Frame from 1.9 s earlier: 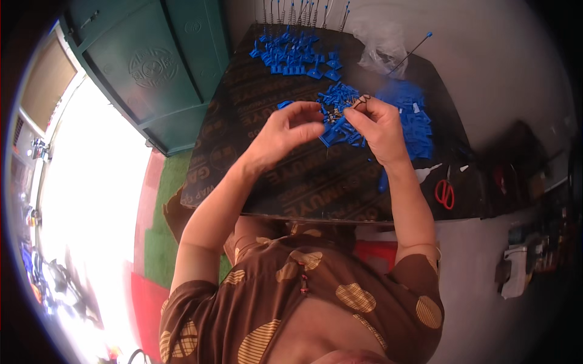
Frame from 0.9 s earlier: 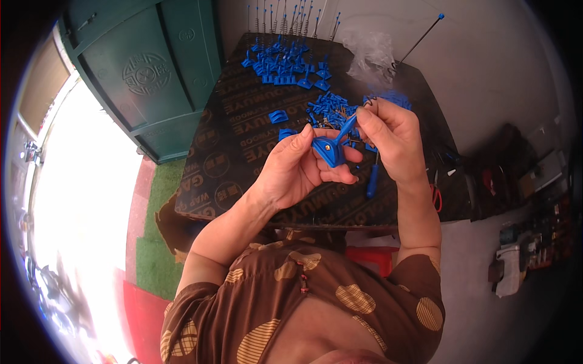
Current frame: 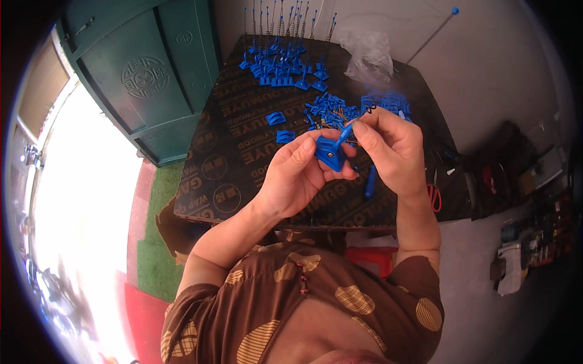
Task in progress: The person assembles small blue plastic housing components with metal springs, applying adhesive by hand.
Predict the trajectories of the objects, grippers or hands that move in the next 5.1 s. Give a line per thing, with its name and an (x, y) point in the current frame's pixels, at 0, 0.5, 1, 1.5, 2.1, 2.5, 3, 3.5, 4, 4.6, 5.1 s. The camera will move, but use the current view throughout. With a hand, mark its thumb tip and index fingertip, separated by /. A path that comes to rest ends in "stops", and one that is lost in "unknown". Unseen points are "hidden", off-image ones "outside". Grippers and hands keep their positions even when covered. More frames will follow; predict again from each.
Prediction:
blue plastic base with spring antenna: (346, 133) (342, 135) (340, 140) (339, 140) (341, 145) (343, 149) (343, 146) (339, 145) (341, 142) (338, 143) (339, 149)
left hand: (306, 135)/(342, 135) (334, 175)/(322, 130) (344, 179)/(316, 129) (344, 178)/(313, 125) (339, 177)/(300, 127) (341, 183)/(307, 134) (341, 191)/(318, 140) (333, 178)/(320, 141) (329, 169)/(325, 143) (332, 173)/(315, 136) (324, 173)/(303, 146)
right hand: (355, 127)/(354, 133) (353, 126)/(352, 130) (352, 128)/(349, 129) (351, 129)/(349, 129) (353, 140)/(348, 138) (351, 147)/(347, 142) (355, 137)/(348, 136) (352, 134)/(346, 133) (351, 130)/(343, 134) (349, 134)/(345, 132) (352, 148)/(346, 142)

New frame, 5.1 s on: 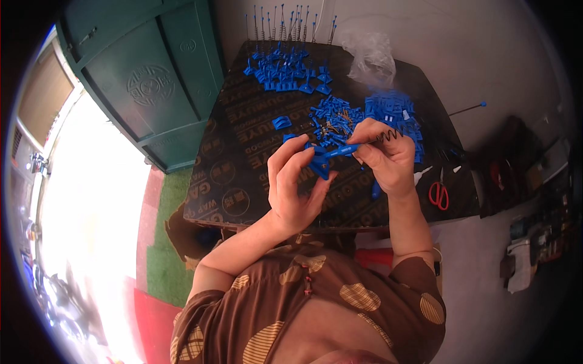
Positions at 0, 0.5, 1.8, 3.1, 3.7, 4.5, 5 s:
blue plastic base with spring antenna: (343, 150) (342, 154) (344, 153) (337, 153) (335, 145) (286, 103) (274, 93)
left hand: (330, 174)/(308, 148) (330, 175)/(309, 152) (331, 180)/(324, 149) (322, 172)/(323, 151) (314, 162)/(324, 148) (263, 173)/(270, 165) (271, 190)/(278, 187)
right hand: (355, 148)/(350, 143) (355, 153)/(352, 147) (354, 146)/(353, 142) (345, 146)/(345, 142) (345, 130)/(344, 133) (288, 90)/(292, 98) (276, 84)/(278, 88)

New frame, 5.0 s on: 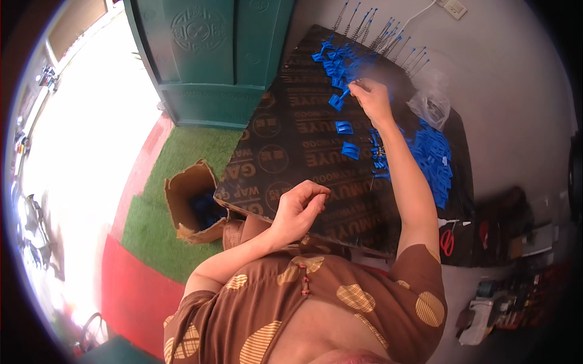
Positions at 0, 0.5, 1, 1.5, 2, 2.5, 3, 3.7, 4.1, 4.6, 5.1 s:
blue plastic base with spring antenna: (345, 94) (343, 92) (365, 107) (384, 130) (395, 140) (404, 150) (412, 165) (416, 172) (416, 175) stops
left hand: (321, 196)/(328, 194) (321, 197)/(328, 196) (346, 151)/(330, 120) (365, 149)/(361, 132) (371, 159)/(371, 143) (378, 168)/(379, 154) (384, 177)/(389, 158) (387, 195)/(383, 156) (387, 196)/(388, 162) (387, 201)/(377, 151) (388, 200)/(384, 164)
right hand: (350, 86)/(350, 91) (346, 83)/(348, 87) (372, 91)/(374, 102) (395, 112)/(398, 127) (402, 139)/(397, 137) (407, 150)/(405, 149) (416, 170)/(413, 166) (423, 170)/(424, 162) (426, 169)/(424, 162) (424, 165)/(421, 160) (423, 170)/(421, 166)

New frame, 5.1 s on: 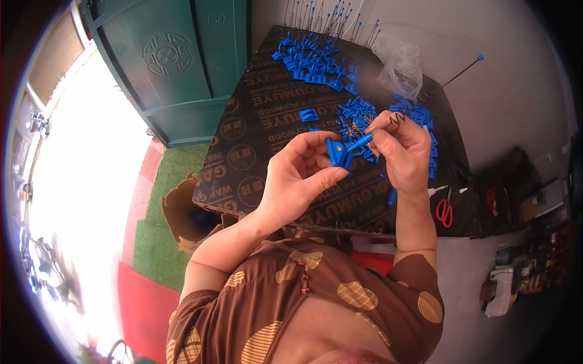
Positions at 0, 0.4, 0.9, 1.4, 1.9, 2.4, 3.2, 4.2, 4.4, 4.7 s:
blue plastic base with spring antenna: (360, 142) (360, 143) (350, 144) (334, 112) (319, 84) (311, 82) stops
left hand: (342, 172)/(335, 138) (344, 176)/(330, 135) (338, 174)/(325, 138) (311, 169)/(297, 141) (300, 189)/(300, 176) (299, 190)/(302, 180) (294, 185)/(297, 176) (374, 191)/(373, 185) (383, 198)/(384, 192) (387, 195)/(387, 189)
right hand: (374, 134)/(372, 130) (375, 136)/(372, 132) (361, 138)/(360, 136) (343, 105)/(342, 109) (324, 77)/(328, 79) (315, 77)/(319, 77) (349, 103)/(346, 99) (195, 334)/(172, 320) (192, 341)/(167, 324) (191, 342)/(163, 310)

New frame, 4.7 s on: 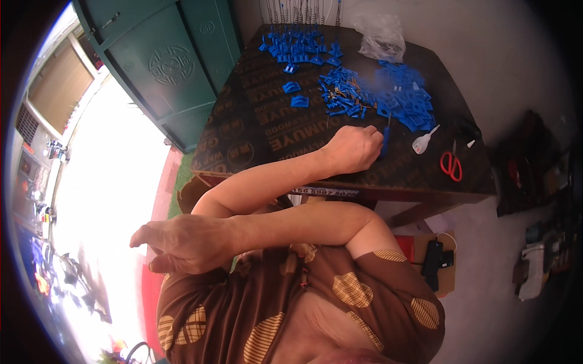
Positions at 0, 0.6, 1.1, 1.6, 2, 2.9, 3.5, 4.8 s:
blue plastic base with spring antenna: (291, 61) (291, 61) (291, 61) (284, 59) (302, 56) (297, 71) (292, 73) (308, 92)
left hand: (377, 148)/(376, 142) (286, 82)/(276, 84) (292, 76)/(279, 71) (288, 73)/(278, 69) (305, 82)/(303, 76) (301, 90)/(308, 86) (296, 90)/(306, 88) (310, 110)/(310, 108)
right hand: (155, 275)/(140, 245) (242, 151)/(238, 142) (295, 111)/(294, 114) (303, 105)/(304, 109) (326, 83)/(322, 90) (315, 96)/(309, 111) (310, 106)/(315, 123) (316, 100)/(319, 99)

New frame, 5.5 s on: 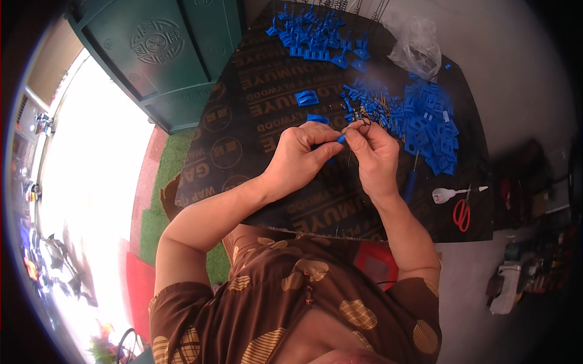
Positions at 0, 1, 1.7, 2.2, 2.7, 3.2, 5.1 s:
blue plastic base with spring antenna: (343, 138) (342, 136) (337, 174) (333, 179) (335, 177) (335, 182) (329, 175)
left hand: (338, 148)/(339, 138) (335, 147)/(335, 138) (331, 184)/(330, 176) (329, 188)/(328, 178) (328, 186)/(329, 177) (324, 183)/(329, 172) (326, 172)/(323, 172)
right hand: (349, 130)/(346, 133) (351, 129)/(348, 131) (342, 171)/(344, 168) (337, 184)/(341, 178) (337, 184)/(343, 175) (336, 184)/(340, 177) (440, 192)/(450, 188)

